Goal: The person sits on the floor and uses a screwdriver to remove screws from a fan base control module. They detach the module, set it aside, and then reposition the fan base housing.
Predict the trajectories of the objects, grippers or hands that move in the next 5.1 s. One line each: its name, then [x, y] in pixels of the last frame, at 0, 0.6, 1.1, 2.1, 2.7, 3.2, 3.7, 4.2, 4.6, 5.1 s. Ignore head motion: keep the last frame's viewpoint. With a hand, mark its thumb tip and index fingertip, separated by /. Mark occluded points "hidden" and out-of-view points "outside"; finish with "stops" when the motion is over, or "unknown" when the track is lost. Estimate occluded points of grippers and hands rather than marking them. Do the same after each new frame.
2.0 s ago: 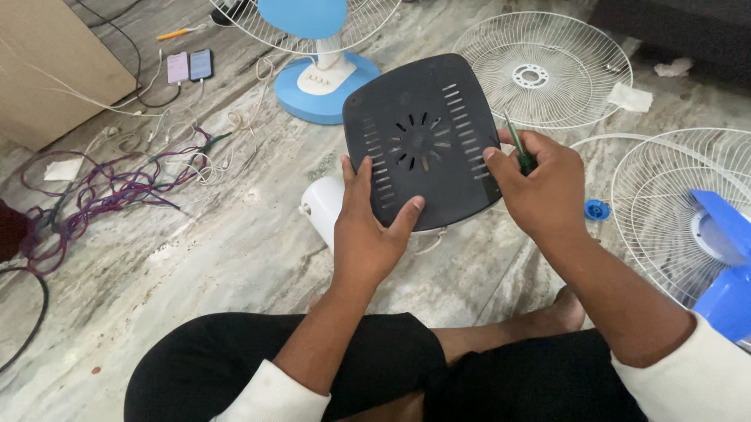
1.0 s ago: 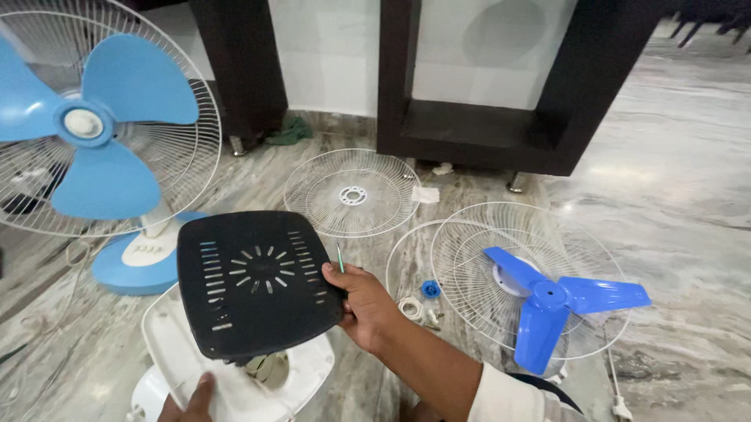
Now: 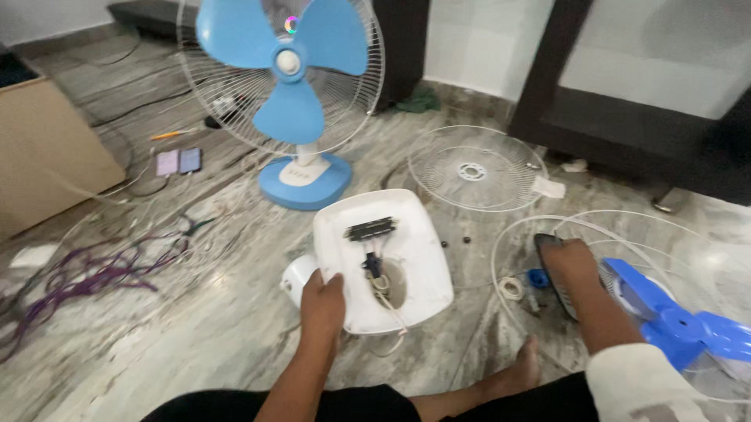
green screwdriver: hidden [426, 234] [421, 224] [439, 254] [451, 265] [452, 274] [441, 279] [436, 278] [432, 285] [429, 283]
white fan base housing: [381, 260] [406, 299] [395, 278] [396, 303] [401, 297] [412, 293] [407, 287] [413, 285] [415, 286] [416, 291]
left hand: [340, 275]/[341, 267] [360, 270]/[360, 230] [365, 258]/[373, 259] [365, 287]/[365, 281] [377, 283]/[393, 258] [369, 279]/[387, 248] [379, 275]/[380, 241] [391, 283]/[384, 242] [395, 287]/[388, 245] [388, 288]/[388, 245]
right hand: [544, 244]/[560, 248] [420, 240]/[417, 230] [421, 252]/[423, 206] [428, 252]/[435, 250] [440, 262]/[446, 259] [442, 267]/[449, 266] [429, 279]/[439, 273] [417, 280]/[431, 273] [411, 296]/[424, 278] [413, 297]/[421, 277]

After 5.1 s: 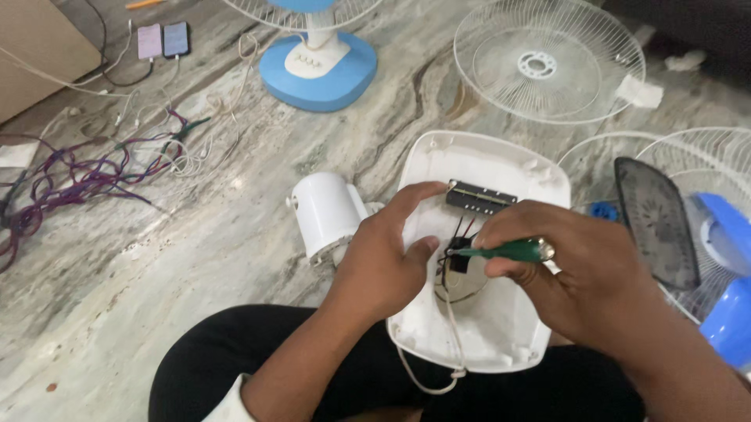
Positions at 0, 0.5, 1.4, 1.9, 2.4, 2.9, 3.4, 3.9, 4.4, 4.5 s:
green screwdriver: [507, 250] [443, 193] [453, 201] [463, 197] [460, 199] [456, 203] [454, 205] [459, 205] [448, 200] [452, 201]
white fan base housing: [479, 252] [470, 243] [463, 237] [464, 237] [462, 237] [464, 232] [466, 237] [457, 233] stops
left hand: [438, 244]/[442, 185] [415, 229]/[419, 176] [416, 223]/[416, 173] [421, 223]/[417, 174] [423, 222]/[417, 173] [420, 219]/[415, 171] [420, 229]/[414, 178] stops
right hand: [481, 269]/[493, 238] [441, 213]/[433, 160] [437, 205]/[452, 159] [445, 203]/[461, 157] [445, 208]/[461, 161] [437, 210]/[449, 166] [443, 206]/[444, 168] [454, 221]/[439, 202] [429, 222]/[426, 155] [434, 217]/[428, 154]

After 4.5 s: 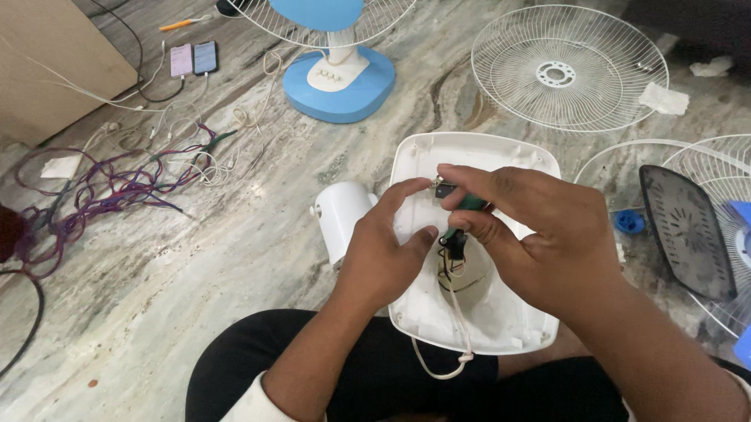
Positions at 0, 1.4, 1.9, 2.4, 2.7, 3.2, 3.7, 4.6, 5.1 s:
green screwdriver: [466, 209] [497, 197] [487, 206] [485, 210] [486, 209] [477, 209] [474, 215] [462, 212] [466, 208]
right hand: [448, 224]/[443, 162] [472, 211]/[500, 189] [458, 224]/[485, 197] [455, 232]/[482, 202] [460, 231]/[485, 203] [458, 223]/[473, 193] [458, 215]/[454, 183] [442, 228]/[440, 169] [462, 208]/[453, 178]

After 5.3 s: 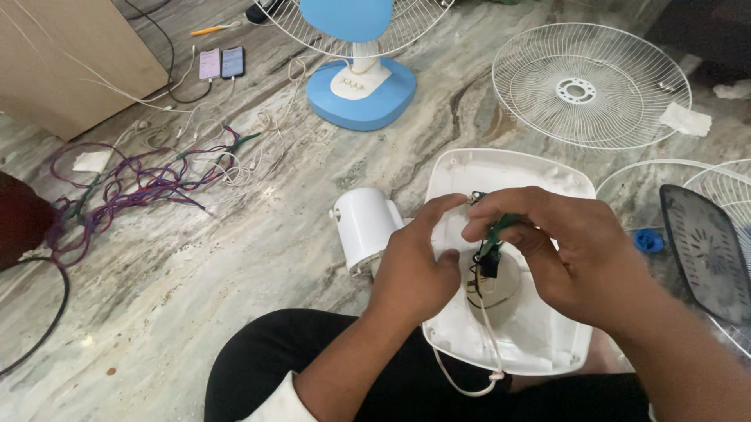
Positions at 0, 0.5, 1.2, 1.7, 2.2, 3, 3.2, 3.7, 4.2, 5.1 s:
green screwdriver: [495, 232] [501, 225] [491, 235] [503, 237] [502, 232] [511, 223] [516, 226] [500, 238] [519, 226] [502, 229]
right hand: [505, 234]/[476, 208] [487, 237]/[490, 186] [488, 236]/[489, 216] [486, 234]/[490, 201] [493, 242]/[500, 202] [493, 234]/[510, 192] [504, 226]/[514, 186] [501, 242]/[481, 205] [490, 242]/[516, 180] [493, 227]/[494, 179]

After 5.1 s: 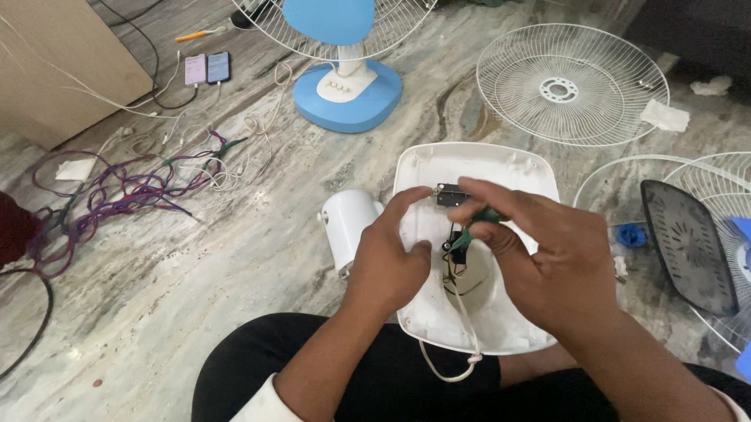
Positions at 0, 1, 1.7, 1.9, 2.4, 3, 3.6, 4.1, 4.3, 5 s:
green screwdriver: [475, 225] [492, 215] [491, 221] [488, 221] [485, 219] [469, 233] [480, 231] [471, 232] [477, 231] [479, 237]
white fan base housing: [478, 249] [484, 255] [482, 256] [479, 254] [481, 249] [484, 252] [483, 254] [482, 253] [485, 258] [490, 262]
left hand: [427, 247]/[428, 189] [450, 249]/[437, 194] [449, 246]/[435, 192] [447, 244]/[432, 189] [443, 244]/[430, 187] [438, 256]/[430, 194] [440, 253]/[435, 193] [440, 253]/[434, 193] [441, 255]/[436, 196] [445, 260]/[444, 198]
right hand: [467, 223]/[465, 176] [472, 219]/[499, 184] [465, 224]/[496, 192] [463, 222]/[493, 192] [464, 213]/[482, 186] [466, 236]/[449, 193] [473, 216]/[494, 194] [471, 235]/[472, 210] [477, 224]/[476, 199] [478, 254]/[446, 254]

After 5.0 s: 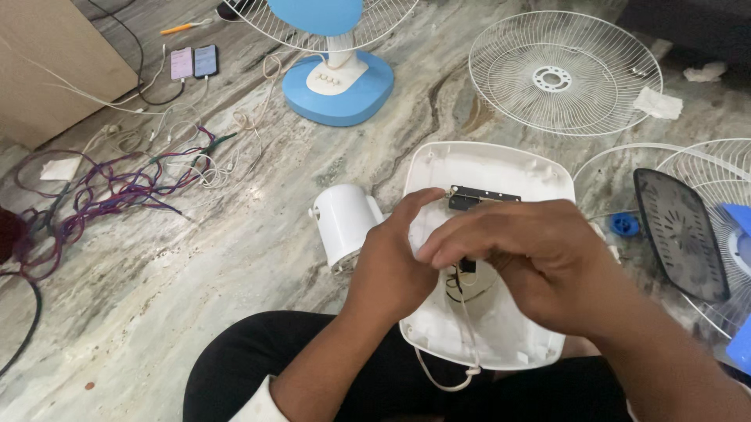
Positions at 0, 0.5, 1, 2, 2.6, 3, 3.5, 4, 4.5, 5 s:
right hand: [473, 247]/[441, 248] [474, 227]/[459, 207] [464, 239]/[467, 202] [474, 235]/[477, 199] [471, 241]/[473, 206] [472, 239]/[474, 206] [471, 241]/[471, 206] [474, 249]/[471, 214] stops

